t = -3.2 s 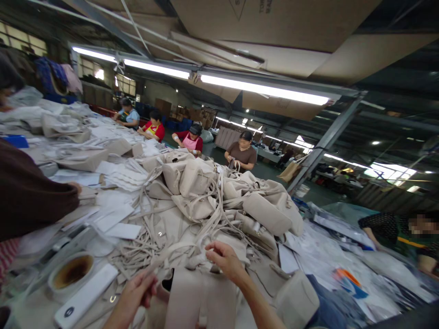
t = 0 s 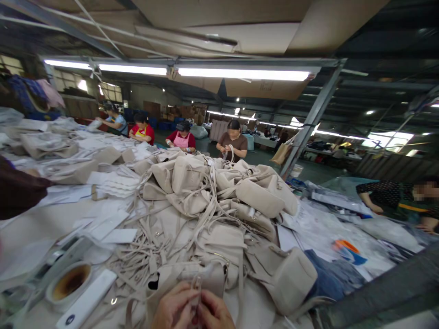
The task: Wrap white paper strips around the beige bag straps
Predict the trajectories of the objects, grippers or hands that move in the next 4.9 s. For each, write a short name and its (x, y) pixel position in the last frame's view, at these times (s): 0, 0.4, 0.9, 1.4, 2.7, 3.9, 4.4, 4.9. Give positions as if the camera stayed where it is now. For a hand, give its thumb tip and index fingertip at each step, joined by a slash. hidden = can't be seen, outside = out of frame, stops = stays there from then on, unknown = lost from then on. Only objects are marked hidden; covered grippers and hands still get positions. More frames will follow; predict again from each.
beige flap handbag with straps: hidden (192, 289) (191, 294) (190, 290) (187, 288) (187, 294) (191, 275) (192, 279)

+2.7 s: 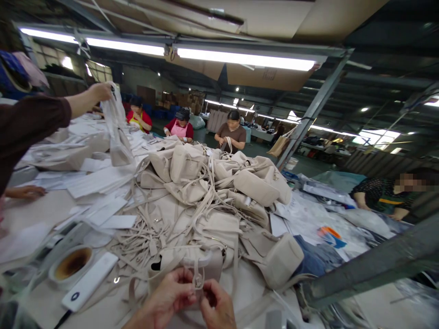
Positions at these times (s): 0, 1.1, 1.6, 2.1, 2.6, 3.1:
beige flap handbag with straps: (189, 267) (188, 272) (192, 255) (193, 259) (191, 264) (189, 265)
left hand: (198, 289)/(193, 282) (201, 272)/(197, 281) (197, 227)/(194, 228) (197, 247)/(194, 248) (195, 256)/(192, 255) (194, 258)/(193, 258)
right hand: (201, 297)/(197, 293) (180, 322)/(181, 312) unknown

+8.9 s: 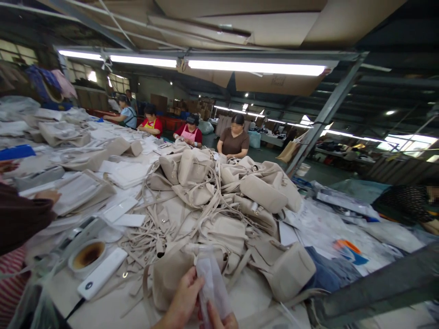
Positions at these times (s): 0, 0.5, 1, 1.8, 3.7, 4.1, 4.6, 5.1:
white paper sheet: (212, 288) (199, 292) (189, 301) (184, 300) (187, 281) (186, 291) (180, 295) (180, 297)
left hand: (209, 276)/(208, 275) (195, 269)/(197, 269) (194, 283)/(190, 284) (193, 275)/(192, 273) (196, 263)/(194, 267) (193, 271)/(193, 272) (189, 266)/(187, 276) (189, 268)/(186, 276)

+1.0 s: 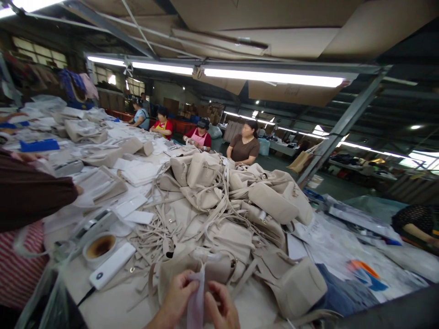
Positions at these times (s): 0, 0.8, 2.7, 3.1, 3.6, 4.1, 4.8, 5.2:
white paper sheet: (196, 302) (192, 301) (195, 282) (194, 291) (188, 295) (187, 297) (186, 301) (194, 302)
left hand: (202, 284)/(197, 285) (201, 276)/(200, 274) (204, 265)/(201, 269) (201, 273)/(201, 273) (197, 267)/(194, 276) (197, 268)/(194, 276) (197, 269)/(189, 281) (200, 279)/(192, 281)
right hand: (204, 290)/(203, 282) (198, 276)/(197, 277) (207, 314)/(207, 322) (198, 271)/(199, 282) (199, 276)/(199, 286) (196, 272)/(199, 285) (196, 272)/(201, 273) (199, 275)/(198, 270)

